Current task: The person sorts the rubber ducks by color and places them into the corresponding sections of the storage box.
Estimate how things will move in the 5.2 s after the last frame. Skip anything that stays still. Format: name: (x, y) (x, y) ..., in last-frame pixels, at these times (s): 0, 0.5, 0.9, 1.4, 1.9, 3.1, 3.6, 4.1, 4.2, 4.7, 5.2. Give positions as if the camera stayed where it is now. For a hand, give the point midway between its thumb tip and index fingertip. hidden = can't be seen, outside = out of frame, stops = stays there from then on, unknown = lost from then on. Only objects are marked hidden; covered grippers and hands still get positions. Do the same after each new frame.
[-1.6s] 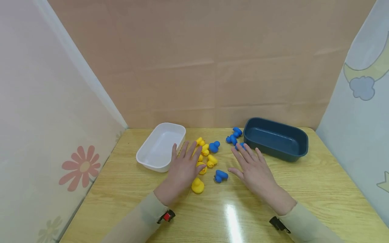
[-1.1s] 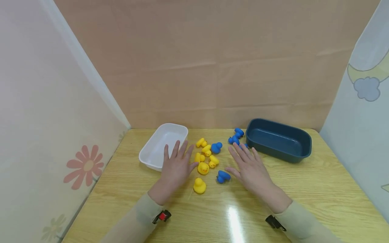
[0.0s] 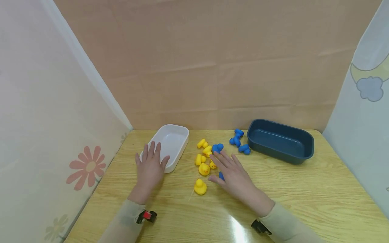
yellow rubber duck: (201, 187) (201, 187) (201, 187) (201, 187) (201, 187) (199, 188) (198, 188) (198, 185) (199, 182) (203, 151) (194, 136)
left hand: (166, 152) (155, 152) (150, 150) (147, 145) (146, 140) (146, 146) (144, 143) (144, 141) (144, 141) (146, 138) (146, 138)
right hand: (213, 168) (208, 176) (206, 179) (204, 182) (202, 185) (202, 188) (200, 187) (201, 183) (202, 180) (208, 149) (199, 134)

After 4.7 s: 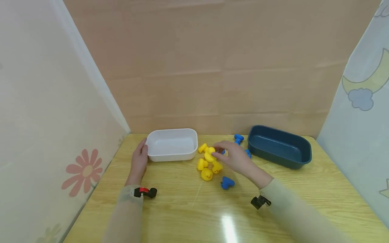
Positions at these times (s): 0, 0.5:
yellow rubber duck: (210, 155) (200, 140)
right hand: (214, 153) (204, 137)

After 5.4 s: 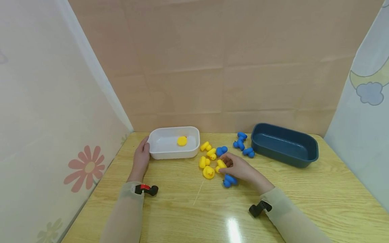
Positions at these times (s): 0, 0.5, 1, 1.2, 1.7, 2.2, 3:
yellow rubber duck: (221, 166) (217, 159) (210, 149) (207, 146) (200, 141) (195, 140) (183, 148)
right hand: (222, 166) (219, 159) (213, 149) (209, 146) (201, 142) (197, 141) (197, 140)

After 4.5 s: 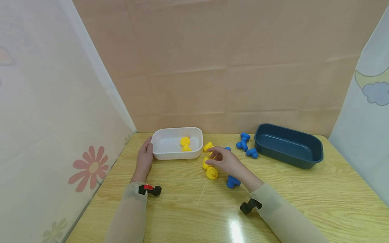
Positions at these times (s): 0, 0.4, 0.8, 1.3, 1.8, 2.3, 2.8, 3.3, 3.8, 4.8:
yellow rubber duck: (212, 173) (212, 173) (212, 173) (211, 173) (212, 173) (212, 173) (211, 173) (211, 174) (209, 168) (199, 143)
right hand: (210, 157) (212, 162) (214, 166) (214, 171) (214, 173) (214, 174) (214, 174) (213, 175) (212, 168) (201, 143)

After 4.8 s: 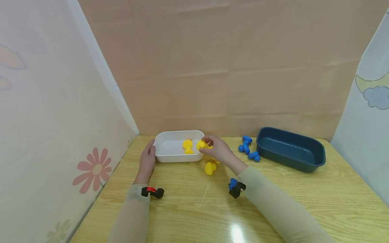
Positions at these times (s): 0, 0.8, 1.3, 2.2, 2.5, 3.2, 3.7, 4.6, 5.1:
yellow rubber duck: (202, 145) (195, 152) stops
right hand: (203, 146) (202, 146) (206, 151) (209, 162) (210, 165) (211, 169) (212, 170) (212, 172) (211, 167)

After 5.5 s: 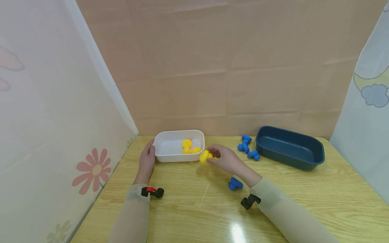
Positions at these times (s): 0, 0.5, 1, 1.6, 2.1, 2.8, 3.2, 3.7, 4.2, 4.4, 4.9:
yellow rubber duck: (205, 157) (199, 147) (197, 146) stops
right hand: (209, 157) (203, 148) (201, 146) (199, 148) (199, 147) (208, 146) (215, 150) (217, 155) (216, 160) stops

